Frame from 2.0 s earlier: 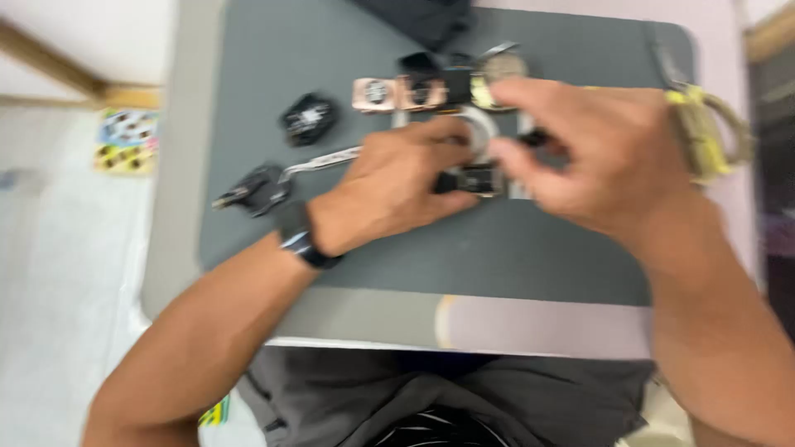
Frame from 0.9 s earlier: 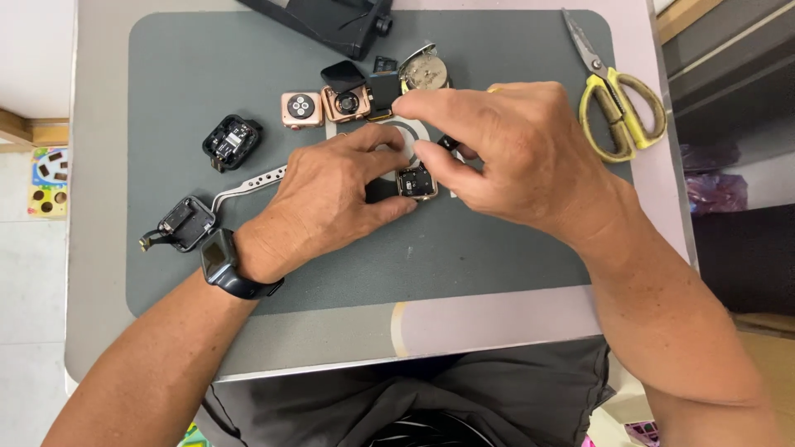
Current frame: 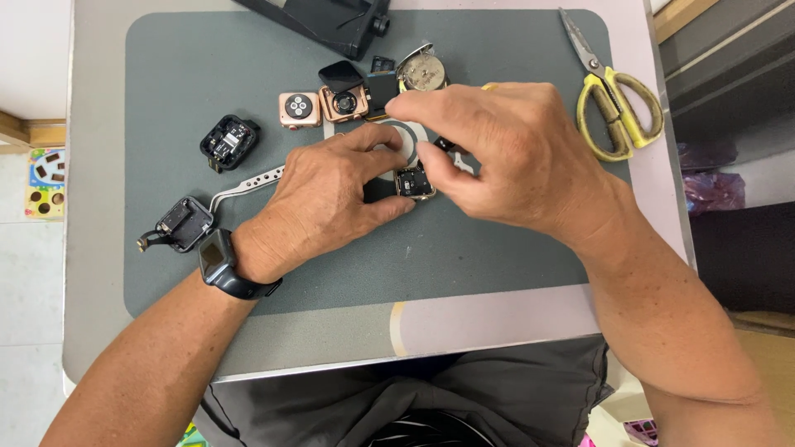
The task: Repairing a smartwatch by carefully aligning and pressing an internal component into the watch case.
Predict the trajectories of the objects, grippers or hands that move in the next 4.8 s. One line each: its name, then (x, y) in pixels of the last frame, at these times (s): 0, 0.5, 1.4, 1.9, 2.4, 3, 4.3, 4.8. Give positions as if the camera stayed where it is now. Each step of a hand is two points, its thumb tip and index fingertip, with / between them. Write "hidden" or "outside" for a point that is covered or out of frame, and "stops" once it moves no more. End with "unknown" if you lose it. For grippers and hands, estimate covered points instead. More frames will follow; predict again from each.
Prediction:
right hand: (437, 128)/(402, 110) (437, 122)/(409, 112) (432, 124)/(410, 117) (438, 128)/(396, 112) (434, 127)/(395, 107) (428, 130)/(398, 110) (438, 140)/(390, 120) (432, 131)/(401, 112)

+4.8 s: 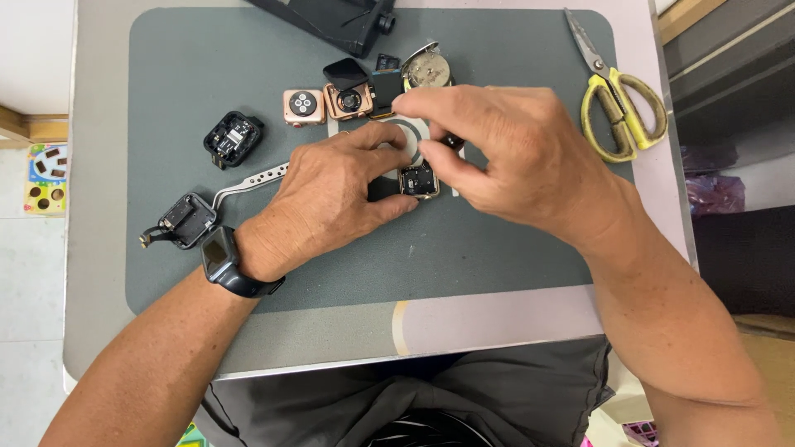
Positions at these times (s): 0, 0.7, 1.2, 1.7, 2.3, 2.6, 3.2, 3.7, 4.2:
right hand: (437, 129)/(406, 110) (431, 126)/(398, 102) (435, 135)/(411, 98) (447, 137)/(400, 95) (435, 126)/(412, 109) (445, 138)/(405, 114) (448, 137)/(403, 108) (431, 126)/(416, 124) (443, 137)/(401, 125)

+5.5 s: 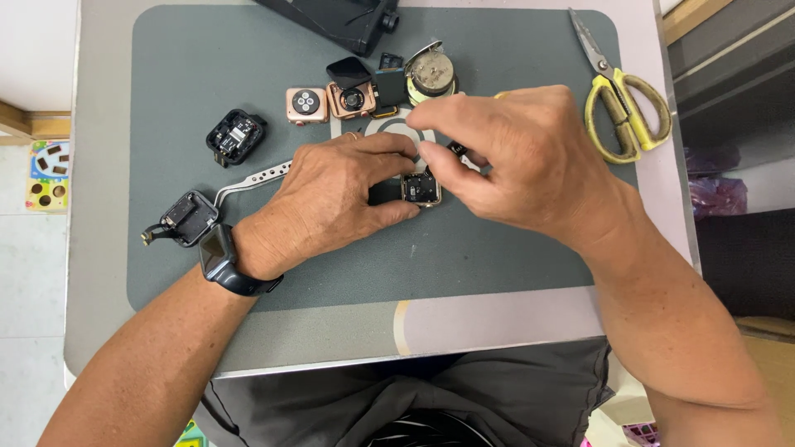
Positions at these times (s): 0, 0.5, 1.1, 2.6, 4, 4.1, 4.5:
right hand: (435, 129)/(426, 128) (450, 136)/(410, 118) (429, 130)/(424, 126) (448, 140)/(410, 126) (441, 143)/(400, 134) (439, 134)/(411, 120) (453, 138)/(411, 123)

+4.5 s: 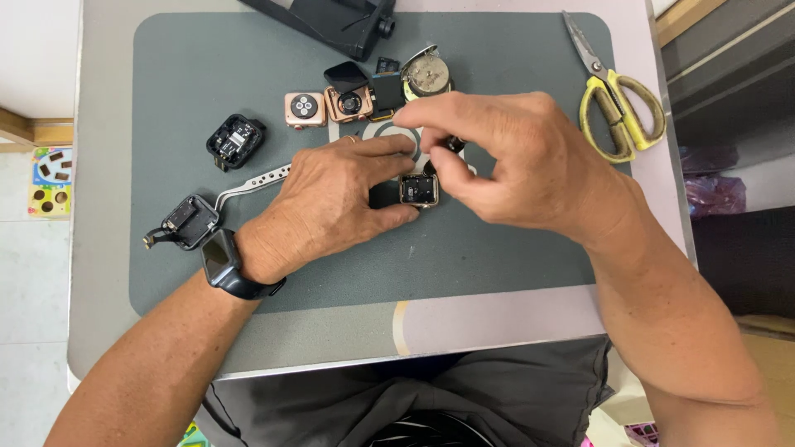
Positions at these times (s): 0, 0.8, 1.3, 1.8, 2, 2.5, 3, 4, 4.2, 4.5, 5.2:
left hand: (410, 211)/(412, 165) (415, 217)/(433, 134) (414, 211)/(416, 167) stops
right hand: (447, 140)/(405, 126) (455, 146)/(405, 110) (434, 140)/(401, 124) (437, 134)/(405, 119) (431, 142)/(394, 132) (428, 136)/(410, 124) (441, 145)/(392, 132) (439, 149)/(398, 116) (432, 139)/(407, 111) (442, 142)/(406, 113) (423, 136)/(417, 130)

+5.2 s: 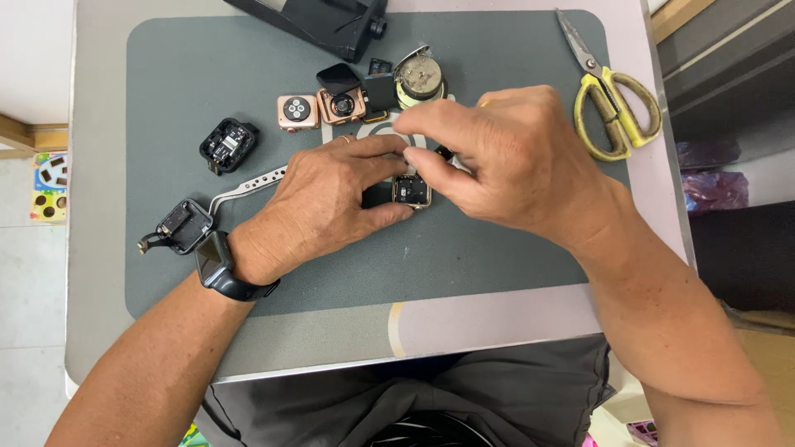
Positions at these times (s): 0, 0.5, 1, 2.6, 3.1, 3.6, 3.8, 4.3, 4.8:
open gold smartwatch case with exposed internals: (411, 190) (410, 190) (411, 190) (425, 200) (425, 200) (425, 200) (425, 200) (429, 201) (427, 193)
small dark precision screwdriver: (443, 154) (437, 154) (443, 150) (449, 163) (467, 163) (458, 155) (458, 165) (462, 163) (462, 157)
right hand: (415, 137)/(409, 131) (432, 140)/(392, 122) (426, 133)/(404, 125) (433, 143)/(400, 129) (461, 141)/(408, 124) (459, 139)/(412, 114) (451, 147)/(402, 125) (453, 150)/(409, 126) (443, 143)/(413, 126)

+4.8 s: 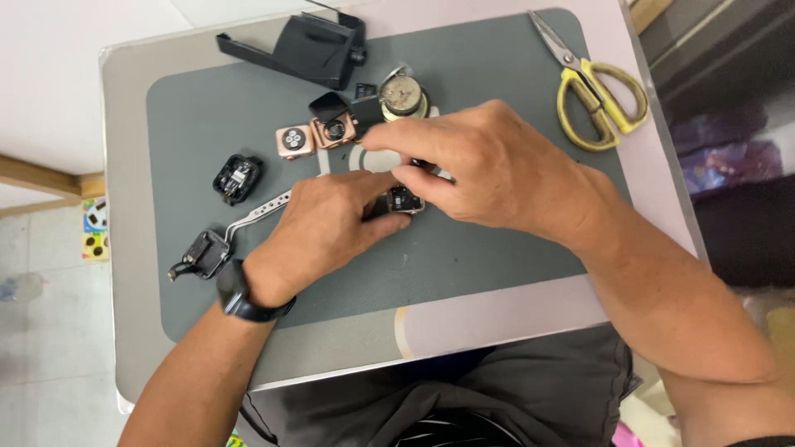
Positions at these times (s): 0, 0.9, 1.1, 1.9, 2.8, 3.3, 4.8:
right hand: (405, 154)/(371, 143) (419, 162)/(423, 172) (404, 161)/(450, 163) (418, 161)/(370, 152) (406, 165)/(392, 144) (399, 161)/(390, 133) (418, 167)/(375, 127)

